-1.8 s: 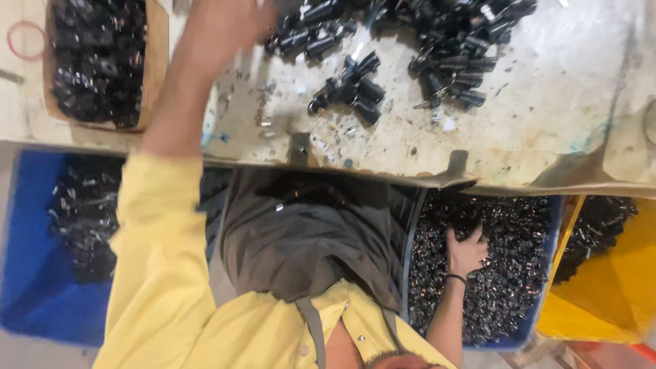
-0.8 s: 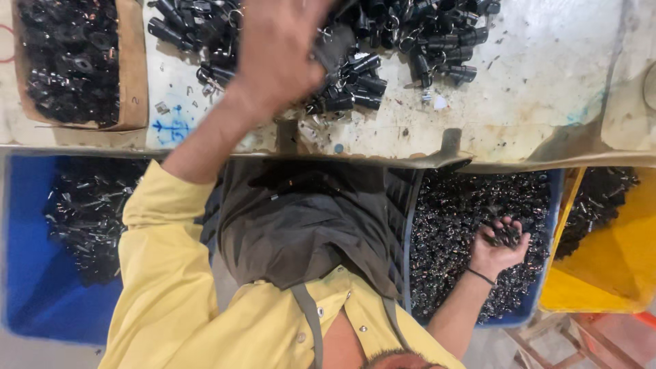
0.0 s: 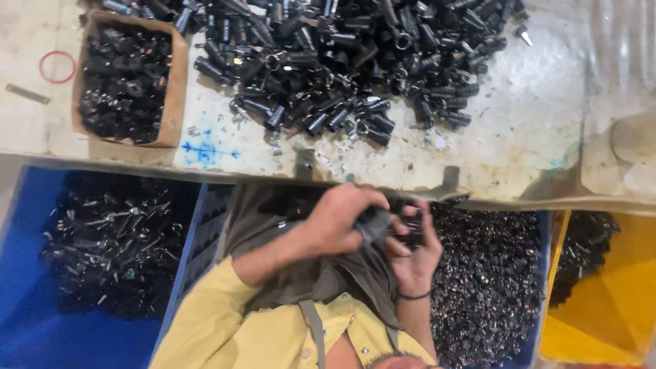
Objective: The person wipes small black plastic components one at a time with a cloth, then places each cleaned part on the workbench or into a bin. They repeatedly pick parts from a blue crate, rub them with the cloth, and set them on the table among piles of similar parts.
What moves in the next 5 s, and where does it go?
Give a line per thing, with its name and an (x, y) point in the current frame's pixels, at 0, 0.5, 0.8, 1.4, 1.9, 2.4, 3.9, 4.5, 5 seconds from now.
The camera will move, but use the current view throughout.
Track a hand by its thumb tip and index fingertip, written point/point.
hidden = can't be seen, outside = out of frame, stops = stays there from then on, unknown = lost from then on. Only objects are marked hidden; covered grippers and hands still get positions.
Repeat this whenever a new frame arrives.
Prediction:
handful of small black switch inserts: (410, 228) (378, 236) (376, 244) (366, 234) (357, 226) (355, 224) (361, 234) (356, 220) (361, 238)
black cylindrical lock housing: (367, 218) (347, 229) (349, 234) (323, 232) hidden hidden hidden hidden hidden
black cylindrical lock housing: hidden hidden hidden hidden (280, 113) (275, 185) hidden hidden hidden
black cylindrical lock housing: hidden hidden hidden hidden hidden hidden (277, 109) (310, 215) (330, 231)
left hand: (376, 225)/(381, 205) (344, 247)/(364, 192) (347, 250)/(368, 197) (299, 256)/(322, 202) (278, 133)/(271, 94) (285, 184)/(290, 166) (254, 124)/(267, 101) (322, 230)/(322, 191) (328, 257)/(347, 190)
right hand: (433, 219)/(425, 207) (353, 232)/(360, 224) (355, 233)/(360, 230) (339, 241)/(340, 231) (377, 218)/(355, 200) (367, 218)/(361, 207) (373, 218)/(354, 210) (367, 217)/(363, 210) (336, 234)/(344, 225)

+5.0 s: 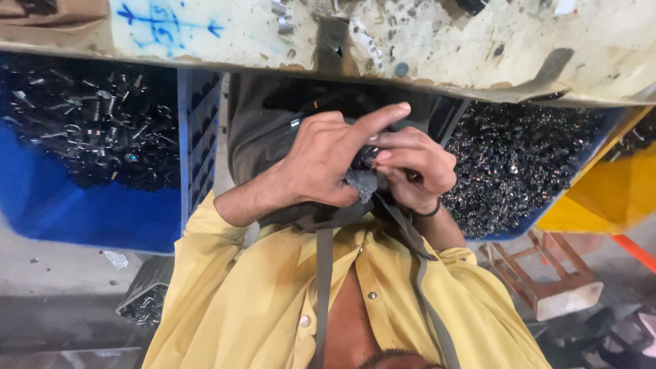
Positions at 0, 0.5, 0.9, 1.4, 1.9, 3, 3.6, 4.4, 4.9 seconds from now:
handful of small black switch inserts: (408, 172) (392, 150) (383, 136) (356, 118) (354, 116) (362, 136) (390, 143) (426, 132) hidden
left hand: (359, 183)/(398, 102) (344, 185)/(395, 107) (192, 174)/(153, 120) (286, 357)/outside unknown
right hand: (374, 162)/(386, 152) (365, 165)/(365, 154) (375, 109)/(367, 103) (342, 89)/(324, 81) (341, 84)/(324, 78) (360, 99)/(334, 100) (406, 121)/(386, 116) (436, 128)/(445, 115) (397, 143)/(400, 140)

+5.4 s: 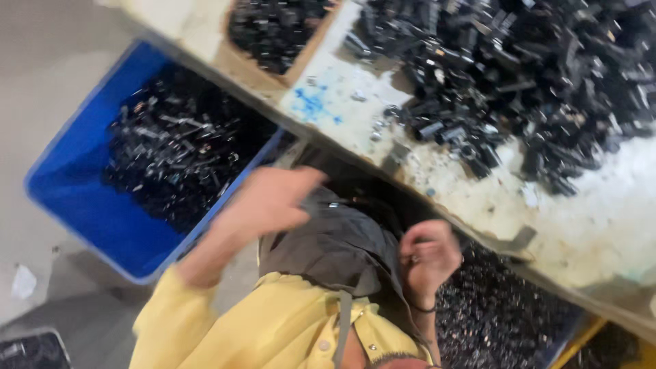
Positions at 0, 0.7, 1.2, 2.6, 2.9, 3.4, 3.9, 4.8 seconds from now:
handful of small black switch inserts: hidden (433, 256) (431, 237) hidden (427, 240) (412, 238) (411, 236) (421, 245)
black cylindrical lock housing: (357, 46) (360, 35) (383, 181) hidden hidden hidden hidden hidden
black cylindrical lock housing: hidden hidden (364, 37) (364, 37) (364, 37) (365, 38) (367, 98) (409, 238)
left hand: (301, 211)/(320, 181) (343, 83)/(362, 58) (402, 199)/(403, 176) (373, 244)/(375, 223) (294, 193)/(291, 178) (333, 92)/(368, 49) (374, 119)/(377, 89) (396, 258)/(448, 213)
right hand: (432, 232)/(420, 229) (452, 253)/(441, 232) (449, 230)/(438, 218) (432, 238)/(434, 233) (449, 226)/(437, 209) (435, 233)/(415, 215) (425, 236)/(423, 229) (414, 242)/(424, 241)

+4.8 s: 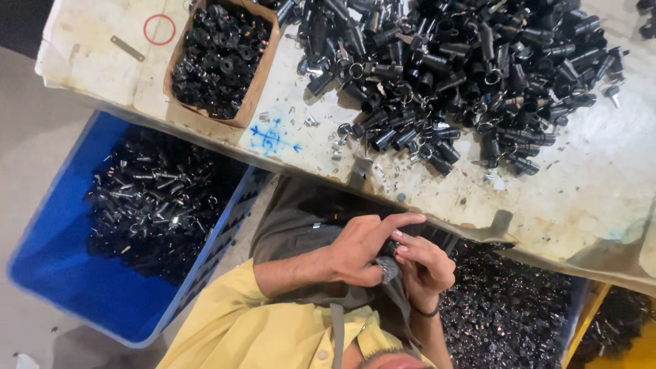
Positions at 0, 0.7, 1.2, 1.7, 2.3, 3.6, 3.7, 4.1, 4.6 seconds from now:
handful of small black switch inserts: (402, 251) (409, 252) (415, 253) (409, 233) (413, 245) (373, 240) (371, 239) (393, 247) (412, 240)
black cylindrical lock housing: (320, 83) (320, 83) (328, 92) (328, 171) (360, 217) hidden hidden hidden hidden
black cylindrical lock housing: hidden hidden hidden hidden hidden hidden hidden (349, 102) (345, 221)
left hand: (380, 269)/(417, 215) (272, 228)/(283, 180) (317, 92)/(322, 63) (348, 176)/(347, 161) (347, 223)/(364, 231) (240, 205)/(245, 153) (283, 165)/(307, 119) (334, 116)/(355, 92) (360, 237)/(361, 224)
right hand: (395, 249)/(404, 247) (437, 245)/(434, 233) (427, 251)/(414, 230) (427, 228)/(416, 213) (417, 247)/(417, 238) (397, 235)/(386, 220) (381, 238)/(365, 227) (407, 255)/(392, 240) (425, 243)/(424, 236)

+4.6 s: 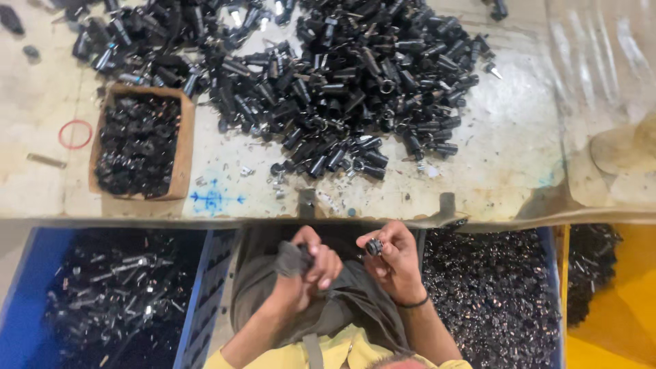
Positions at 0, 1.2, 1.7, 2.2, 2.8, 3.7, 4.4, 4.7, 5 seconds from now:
handful of small black switch inserts: (374, 247) hidden (368, 239) (376, 252) (358, 256) hidden (359, 237) (357, 255) hidden
black cylindrical lock housing: hidden hidden hidden hidden (261, 164) hidden (246, 230) (318, 263) (343, 267)
left hand: (323, 263)/(321, 249) (322, 288)/(339, 227) (296, 200)/(288, 156) (300, 160)/(299, 147) (253, 149)/(250, 147) (311, 260)/(315, 226) (262, 222)/(241, 194) (324, 278)/(326, 224) (336, 292)/(339, 242)
right hand: (385, 246)/(384, 240) (346, 266)/(340, 254) (382, 238)/(363, 229) (386, 252)/(379, 240) (373, 250)/(368, 244) (355, 260)/(352, 252) (373, 237)/(356, 221) (367, 260)/(370, 251) (347, 268)/(354, 255)

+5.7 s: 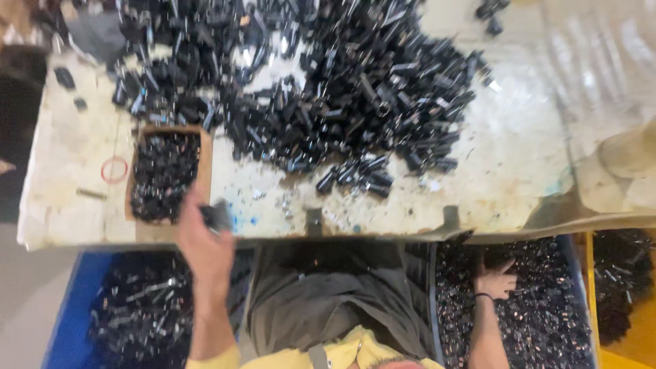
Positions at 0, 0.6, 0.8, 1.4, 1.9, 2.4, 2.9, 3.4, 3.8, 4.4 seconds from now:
handful of small black switch inserts: hidden (513, 268) (533, 281) (531, 278) (411, 240) (396, 254) (378, 250) (382, 254) (384, 257) (389, 249)
black cylindrical lock housing: (208, 214) (348, 237) (351, 242) (338, 248) (354, 254) (359, 257) (361, 252) hidden hidden hidden
left hand: (224, 211)/(204, 187) (348, 249)/(364, 218) (348, 255)/(364, 223) (336, 259)/(349, 228) (350, 270)/(357, 241) (359, 274)/(363, 243) (360, 271)/(370, 220) (357, 276)/(373, 220) (304, 290)/(312, 240) (298, 171)/(304, 150)
right hand: (480, 245)/(523, 251) (524, 255)/(519, 245) (557, 258)/(550, 255) (547, 263)/(544, 252) (420, 231)/(414, 224) (383, 250)/(384, 243) (373, 252)/(378, 245) (364, 260)/(363, 253) (369, 254)/(366, 249) (396, 238)/(376, 220)

